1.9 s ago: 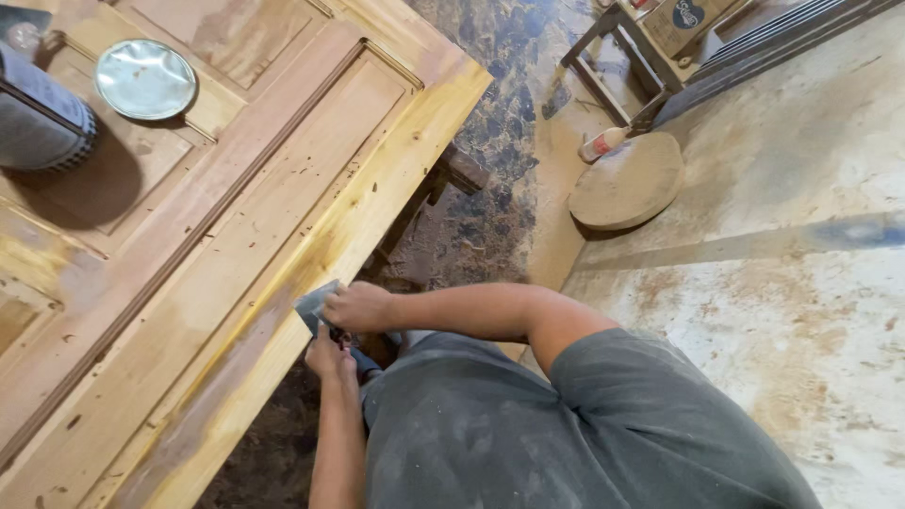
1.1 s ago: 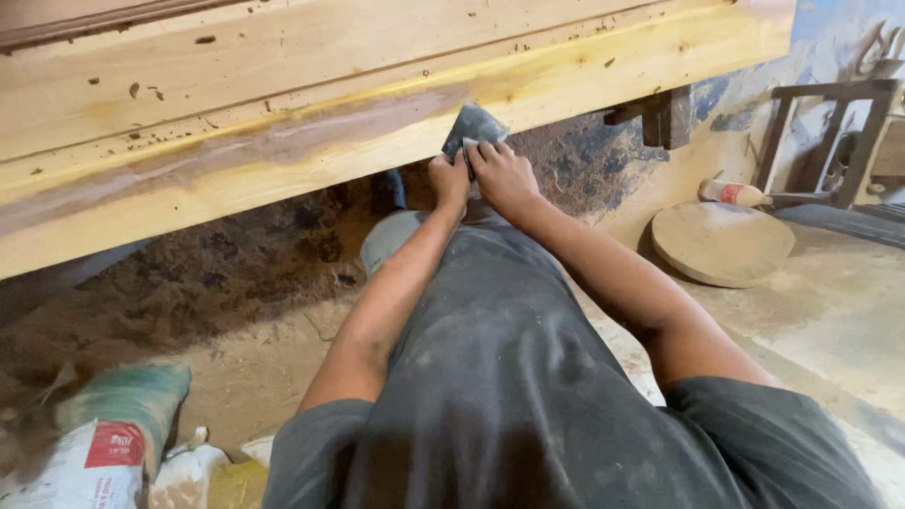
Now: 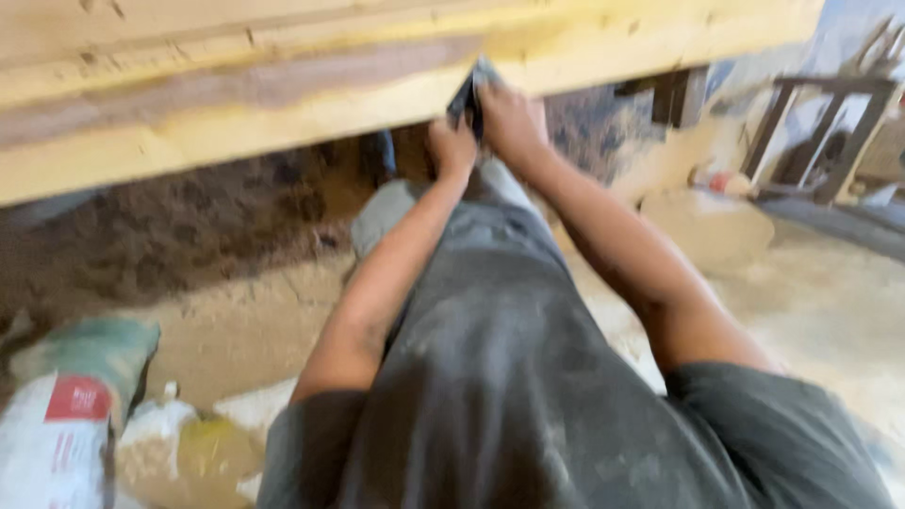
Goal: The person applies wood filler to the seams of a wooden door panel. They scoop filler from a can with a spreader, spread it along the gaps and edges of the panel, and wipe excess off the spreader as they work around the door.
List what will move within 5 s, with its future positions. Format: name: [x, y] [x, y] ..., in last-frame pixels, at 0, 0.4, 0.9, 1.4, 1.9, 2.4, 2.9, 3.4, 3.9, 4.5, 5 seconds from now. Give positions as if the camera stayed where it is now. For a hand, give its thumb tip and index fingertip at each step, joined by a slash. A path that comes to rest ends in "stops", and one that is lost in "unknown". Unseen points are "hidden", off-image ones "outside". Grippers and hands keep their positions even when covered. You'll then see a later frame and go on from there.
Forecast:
gray metal filler spreader: [467, 96] [459, 103] [461, 89] [480, 93] [471, 92] [474, 94] [477, 93] [470, 93] [366, 159] [425, 147] [430, 156]
dark metal filler spreader: [478, 102] [472, 94] [469, 94] [495, 112] [483, 98] [493, 99] [496, 99] [487, 105] [505, 74] [511, 91] [484, 128]
left hand: [471, 103]/[463, 118] [472, 98]/[464, 119] [468, 90]/[458, 119] [485, 102]/[498, 117] [483, 108]/[494, 127] [490, 107]/[490, 135] [490, 99]/[485, 131] [482, 108]/[489, 128] [359, 171]/[359, 161] [409, 149]/[402, 122] [413, 140]/[421, 134]
right hand: [487, 102]/[480, 77] [486, 90]/[480, 64] [478, 87]/[477, 53] [504, 129]/[498, 101] [491, 114]/[497, 87] [496, 114]/[503, 81] [501, 106]/[501, 81] [495, 100]/[502, 80] [506, 86]/[507, 65] [513, 99]/[509, 96] [496, 114]/[486, 118]

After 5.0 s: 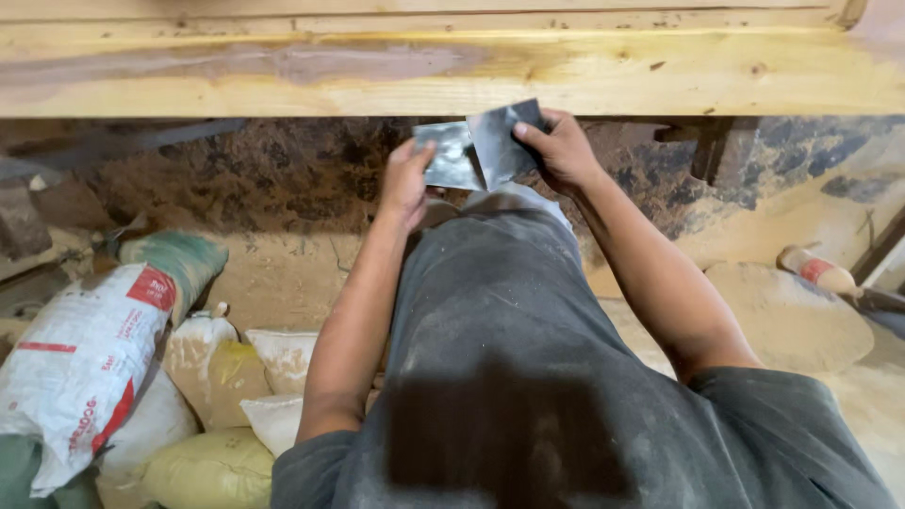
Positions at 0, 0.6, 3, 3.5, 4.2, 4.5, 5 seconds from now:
gray metal filler spreader: [447, 156] [400, 163] [368, 139] [370, 83] [384, 22] outside outside
dark metal filler spreader: [508, 141] [485, 120] hidden hidden hidden hidden hidden
left hand: [433, 137]/[444, 133] [392, 152]/[397, 144] [352, 155]/[365, 148] [352, 95]/[362, 91] [360, 40]/[381, 37] outside outside
right hand: [520, 130]/[513, 132] [483, 110]/[481, 105] outside outside outside outside outside/[659, 1]

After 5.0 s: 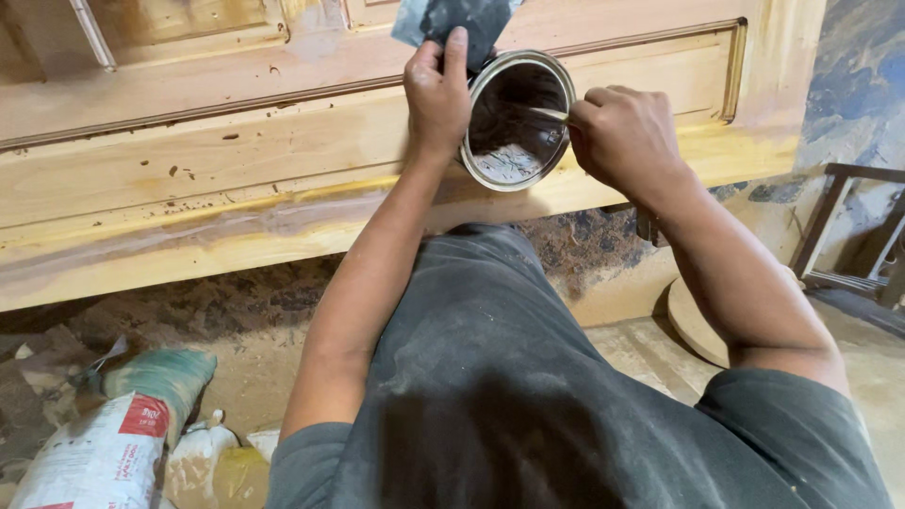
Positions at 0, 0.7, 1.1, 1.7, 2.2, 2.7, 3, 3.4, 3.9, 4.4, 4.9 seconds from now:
gray metal filler spreader: [460, 23] [484, 14] [404, 12] [345, 112] [355, 180] [318, 191] [322, 190] [335, 149] [357, 161] [356, 158] [401, 146]
dark metal filler spreader: hidden hidden hidden hidden [339, 117] [310, 124] [315, 118] [318, 105] [336, 134] hidden hidden
open can of wood filler: [512, 120] [506, 119] [480, 105] [469, 112] stops
wooden stir stick: [552, 115] [520, 119] [535, 113] [582, 96] [478, 147] [435, 131] [451, 124] [516, 82] [518, 89] [520, 93] [561, 122]
left hand: [459, 31]/[470, 56] [491, 32]/[492, 51] [404, 21]/[417, 48] [331, 106]/[346, 114] [338, 163]/[356, 159] [320, 164]/[339, 153] [327, 161]/[350, 150] [338, 138]/[357, 141] [345, 164]/[358, 169] [351, 157]/[367, 162] [388, 135]/[404, 140]
right hand: [575, 119]/[581, 125] [530, 144]/[539, 144] [595, 94]/[580, 90] [677, 92]/[661, 80] [588, 140]/[558, 125] [542, 131]/[517, 129] [573, 115]/[557, 102] [629, 84]/[612, 79] [496, 89]/[515, 92] [595, 55]/[591, 67] [695, 116]/[694, 100]

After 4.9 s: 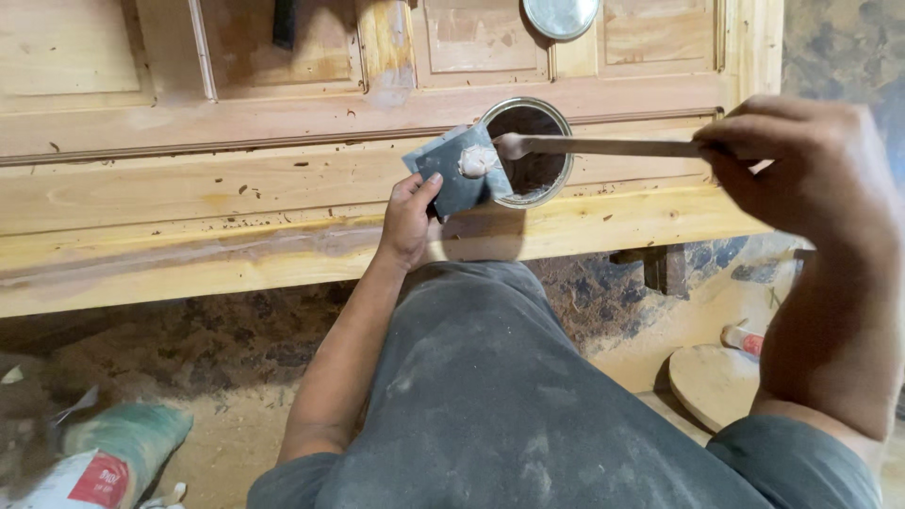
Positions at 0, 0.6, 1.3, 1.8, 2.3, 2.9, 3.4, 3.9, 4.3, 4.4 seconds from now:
gray metal filler spreader: [461, 171] [440, 166] [413, 218] [459, 317] [359, 269] [373, 263] [364, 270] stops
dark metal filler spreader: hidden [431, 142] [404, 185] [461, 266] [462, 289] [489, 321] [481, 414] [461, 407] [448, 356] [446, 344]
wooden stir stick: [608, 146] [543, 157] [521, 157] stops
dark red hardener tube: hidden hidden hidden hidden hidden hidden outside [393, 7] [421, 229] [431, 215]
left hand: [436, 175]/[448, 181] [424, 162]/[438, 165] [405, 218]/[419, 219] [442, 294]/[457, 297] [345, 257]/[358, 251] [371, 255]/[373, 254] [390, 25]/outside [391, 20]/outside [425, 253]/[452, 256] [429, 252]/[458, 245]
right hand: [710, 150]/[708, 138] [646, 170]/[646, 182] [577, 186]/[584, 172] [485, 284]/[481, 277] [477, 266]/[478, 258] [503, 320]/[508, 312] [514, 413]/[494, 405] [462, 419]/[473, 420] [464, 359]/[465, 350] [466, 345]/[465, 336]

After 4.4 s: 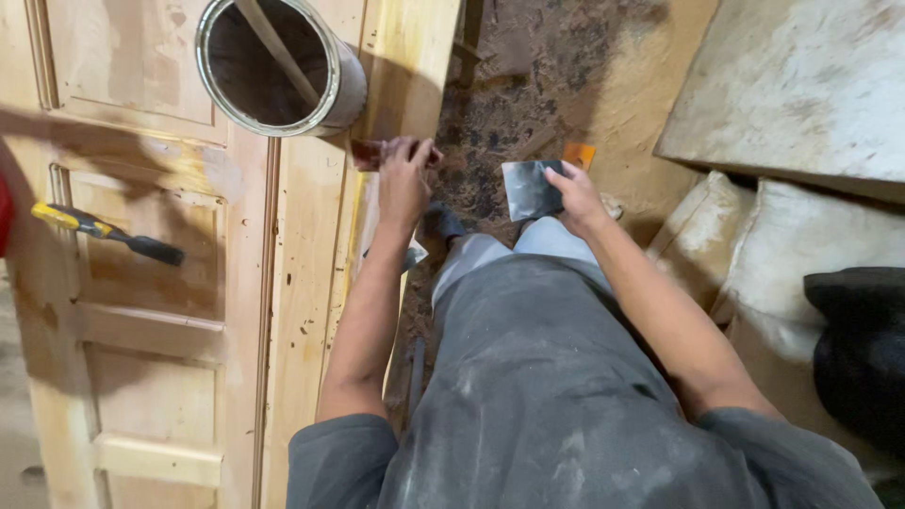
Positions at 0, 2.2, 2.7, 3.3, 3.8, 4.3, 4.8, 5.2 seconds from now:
gray metal filler spreader: [412, 254] [412, 254] [412, 254] [412, 254] [409, 234] [395, 240] [436, 309] [436, 383]
dark metal filler spreader: [533, 189] [457, 180] [453, 184] [489, 200] [548, 204] [529, 181] [476, 219] [429, 373]
right hand: [543, 168]/[534, 165] [451, 163]/[449, 158] [448, 162]/[446, 158] [495, 182]/[488, 170] [554, 191]/[542, 178] [529, 165]/[515, 155] [477, 221]/[465, 208] [437, 361]/[430, 382]

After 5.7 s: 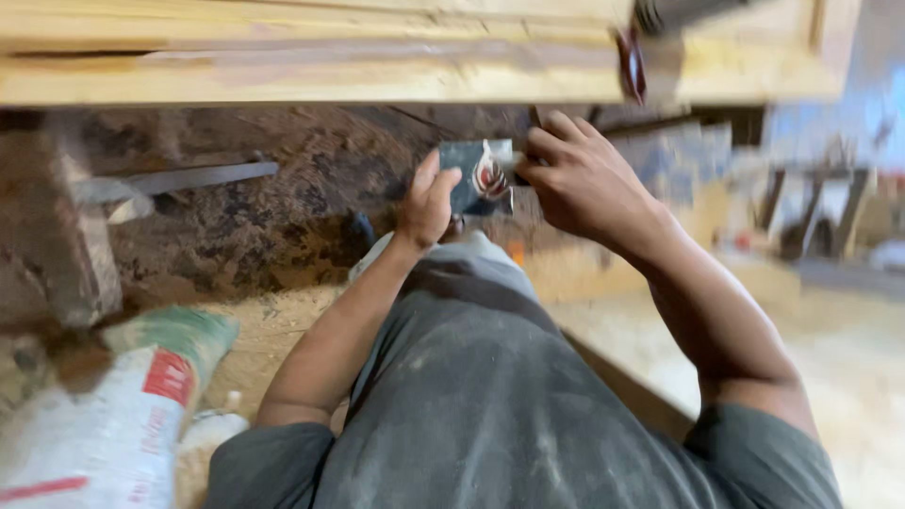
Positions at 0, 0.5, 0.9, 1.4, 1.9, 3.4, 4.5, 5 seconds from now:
gray metal filler spreader: [475, 178] [518, 186] [508, 165] [506, 145] [502, 151] [509, 177] [475, 163] [471, 153]
dark metal filler spreader: [515, 167] [559, 175] hidden hidden hidden [533, 189] [511, 188] [522, 146]
left hand: [452, 168]/[468, 153] [488, 166]/[508, 162] [475, 148]/[483, 143] [466, 122]/[482, 120] [459, 128]/[471, 118] [472, 159]/[495, 150] [441, 157]/[462, 150] [426, 146]/[443, 132]
right hand: [532, 195]/[505, 186] [559, 198]/[541, 193] [552, 211]/[544, 198] [528, 178]/[530, 176] [531, 188]/[531, 182] [558, 195]/[541, 195] [524, 170]/[506, 177] [555, 166]/[547, 148]

